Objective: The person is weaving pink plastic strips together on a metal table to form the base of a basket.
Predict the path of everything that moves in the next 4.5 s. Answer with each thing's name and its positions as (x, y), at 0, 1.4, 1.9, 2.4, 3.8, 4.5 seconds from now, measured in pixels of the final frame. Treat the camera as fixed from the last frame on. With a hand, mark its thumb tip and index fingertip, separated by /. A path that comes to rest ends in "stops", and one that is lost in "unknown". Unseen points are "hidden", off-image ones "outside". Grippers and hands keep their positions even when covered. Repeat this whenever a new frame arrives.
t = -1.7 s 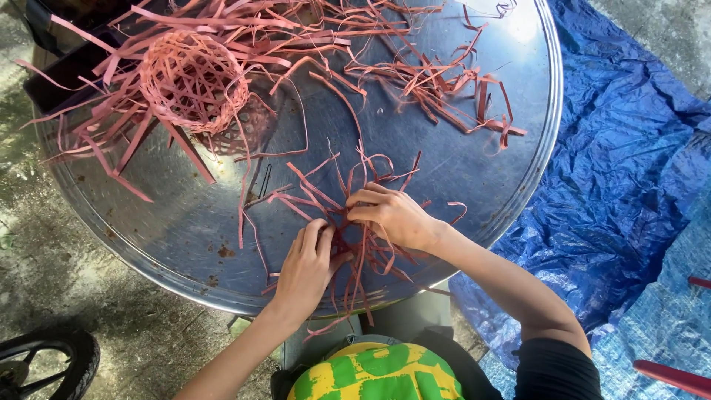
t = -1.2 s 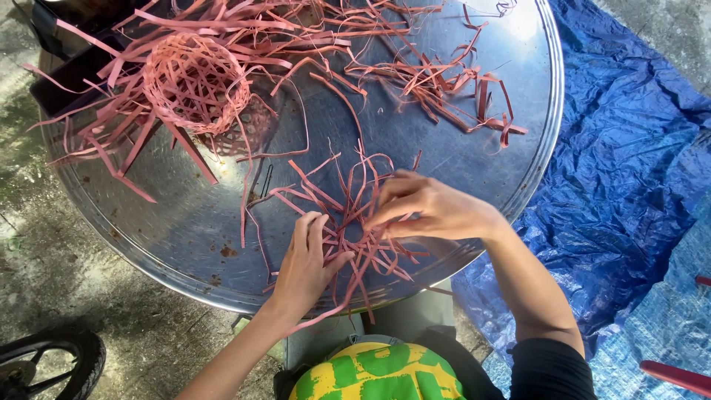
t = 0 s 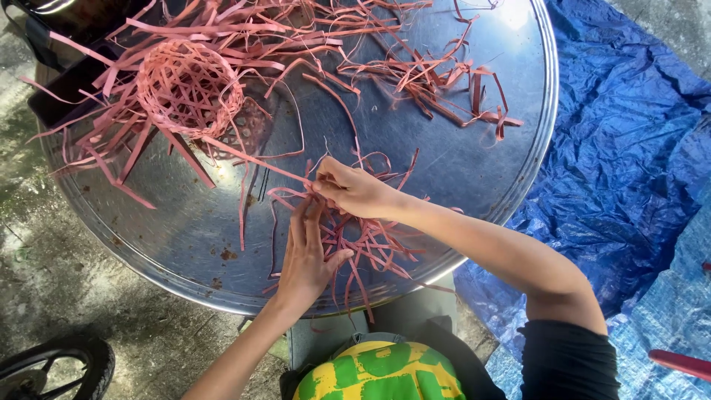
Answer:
long pink plastic strip: (261, 162) (347, 206) (313, 195) hidden hidden hidden
left hand: (353, 253)/(323, 200) (350, 247)/(340, 235) (351, 245)/(335, 220) (348, 245)/(319, 210) (313, 236)/(320, 226) (343, 244)/(329, 231)
right hand: (317, 184)/(322, 188) (351, 204)/(336, 200) (352, 213)/(346, 209) (353, 215)/(351, 217) (360, 199)/(354, 196) (349, 209)/(350, 206)

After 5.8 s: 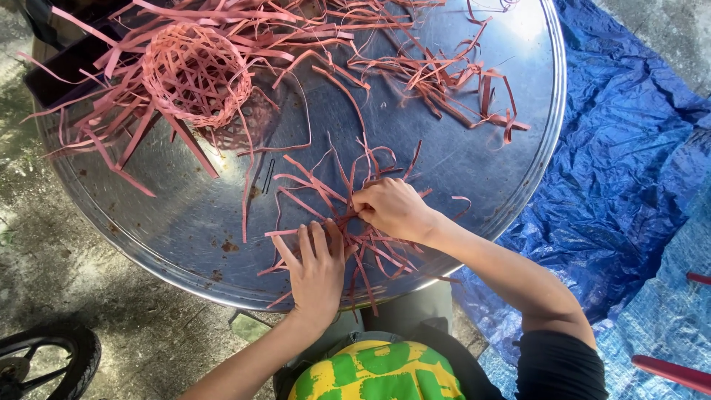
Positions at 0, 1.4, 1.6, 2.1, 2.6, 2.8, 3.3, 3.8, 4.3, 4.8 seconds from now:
curved salmon-pink plastic strip: (348, 93) (348, 93) (349, 92) (393, 77) (389, 94) stops
long pink plastic strip: hidden hidden hidden hidden hidden hidden outside (365, 40) (331, 122) (317, 127)
left hand: (359, 242)/(327, 223) (354, 244)/(343, 212) (355, 245)/(343, 213) (355, 251)/(342, 216) (358, 260)/(345, 218) (358, 265)/(345, 221) (366, 266)/(345, 223) (325, 253)/(308, 221) (357, 249)/(345, 225) (356, 251)/(342, 224)
right hand: (363, 213)/(367, 219) (381, 99)/(378, 106) (348, 120)/(365, 107) (398, 83)/(401, 86) (422, 4)/(416, 6) (403, 30)/(397, 14) outside (518, 5)/outside (378, 173)/(373, 174) (362, 176)/(354, 174)

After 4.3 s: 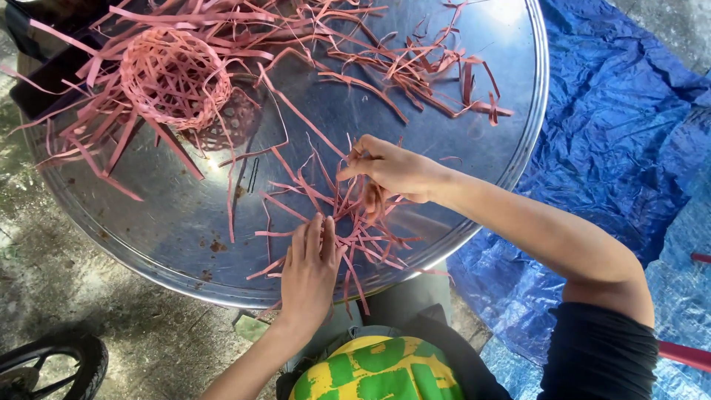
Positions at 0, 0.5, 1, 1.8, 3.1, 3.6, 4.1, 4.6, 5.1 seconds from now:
long pink plastic strip: (303, 118) (292, 124) (253, 163) (231, 219) (274, 217) (269, 220) hidden hidden hidden
left hand: (343, 244)/(328, 220) (342, 246)/(325, 219) (343, 248)/(325, 220) (340, 248)/(332, 226) (343, 243)/(325, 209) (345, 241)/(327, 212) (334, 205)/(328, 206) (331, 207)/(326, 205) (340, 226)/(332, 208)
right hand: (354, 166)/(350, 167) (340, 170)/(332, 168) (331, 187)/(324, 190) (320, 214)/(315, 222) (359, 212)/(354, 214) (355, 210)/(356, 214) (354, 212)/(358, 213) (351, 214)/(356, 216) (346, 216)/(350, 205)

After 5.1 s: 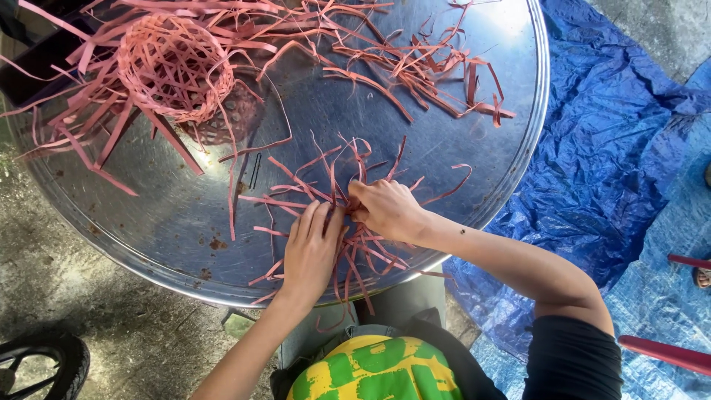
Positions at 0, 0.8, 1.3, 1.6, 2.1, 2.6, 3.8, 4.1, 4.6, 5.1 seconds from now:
left hand: (348, 224)/(340, 206) (342, 226)/(342, 213) (345, 224)/(340, 209) (346, 223)/(339, 206) (340, 220)/(339, 209) (337, 222)/(339, 209) (337, 218)/(333, 209) (336, 219)/(333, 209) (325, 210)/(329, 195) (341, 212)/(344, 202)
right hand: (353, 214)/(357, 203) (354, 184)/(347, 188) (352, 195)/(347, 191) (359, 204)/(364, 198) (359, 211)/(364, 206) (359, 208)/(360, 208) (372, 238)/(363, 229) (374, 237)/(360, 227) (382, 237)/(364, 226) (372, 245)/(366, 240)

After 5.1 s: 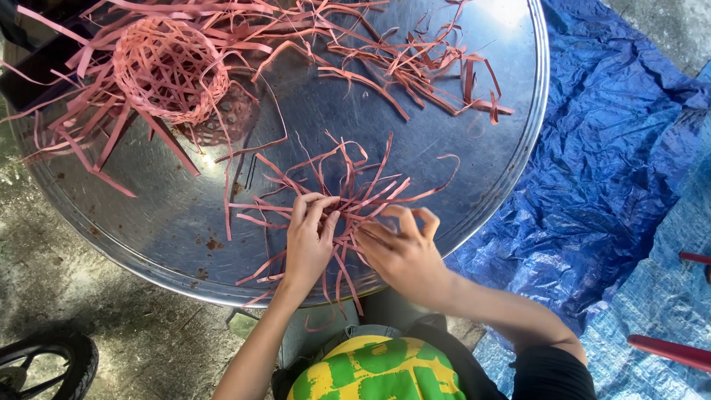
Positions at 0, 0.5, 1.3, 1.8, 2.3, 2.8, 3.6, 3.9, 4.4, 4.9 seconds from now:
left hand: (334, 211)/(338, 200) (334, 212)/(334, 203) (327, 212)/(336, 212) (327, 216)/(331, 213) (333, 216)/(334, 218) (327, 214)/(333, 215) (324, 223)/(331, 221) stops
right hand: (364, 244)/(357, 239) (353, 194)/(349, 192) (322, 191)/(317, 176) (345, 206)/(360, 201) (335, 210)/(340, 199) (382, 228)/(379, 228) (370, 256)/(346, 254) (376, 196)/(370, 187) (356, 194)/(366, 191) (364, 206)/(363, 204)

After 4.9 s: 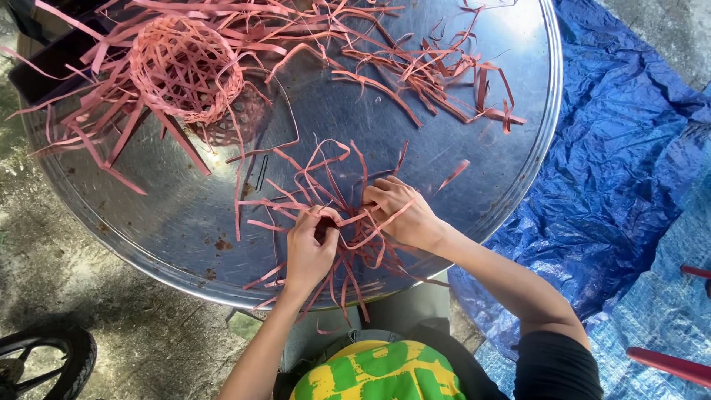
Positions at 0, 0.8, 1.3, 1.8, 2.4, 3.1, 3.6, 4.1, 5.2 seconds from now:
star-shaped woven base of pink strips: (347, 226) (346, 228) (345, 230) (346, 230) (345, 231) (347, 231) (347, 232) (345, 235) (346, 242)
left hand: (330, 227)/(338, 225) (330, 227)/(339, 222) (328, 228)/(337, 222) (329, 227)/(336, 222) (328, 227)/(337, 223) (337, 231)/(339, 221) (344, 229)/(341, 222) (335, 234)/(320, 185) (328, 232)/(330, 186)
right hand: (375, 211)/(374, 209) (348, 217)/(356, 208) (351, 214)/(353, 210) (351, 207)/(348, 212) (344, 214)/(353, 214) (370, 223)/(366, 233) (356, 227)/(342, 221) (364, 239)/(361, 241) (373, 246)/(366, 253)

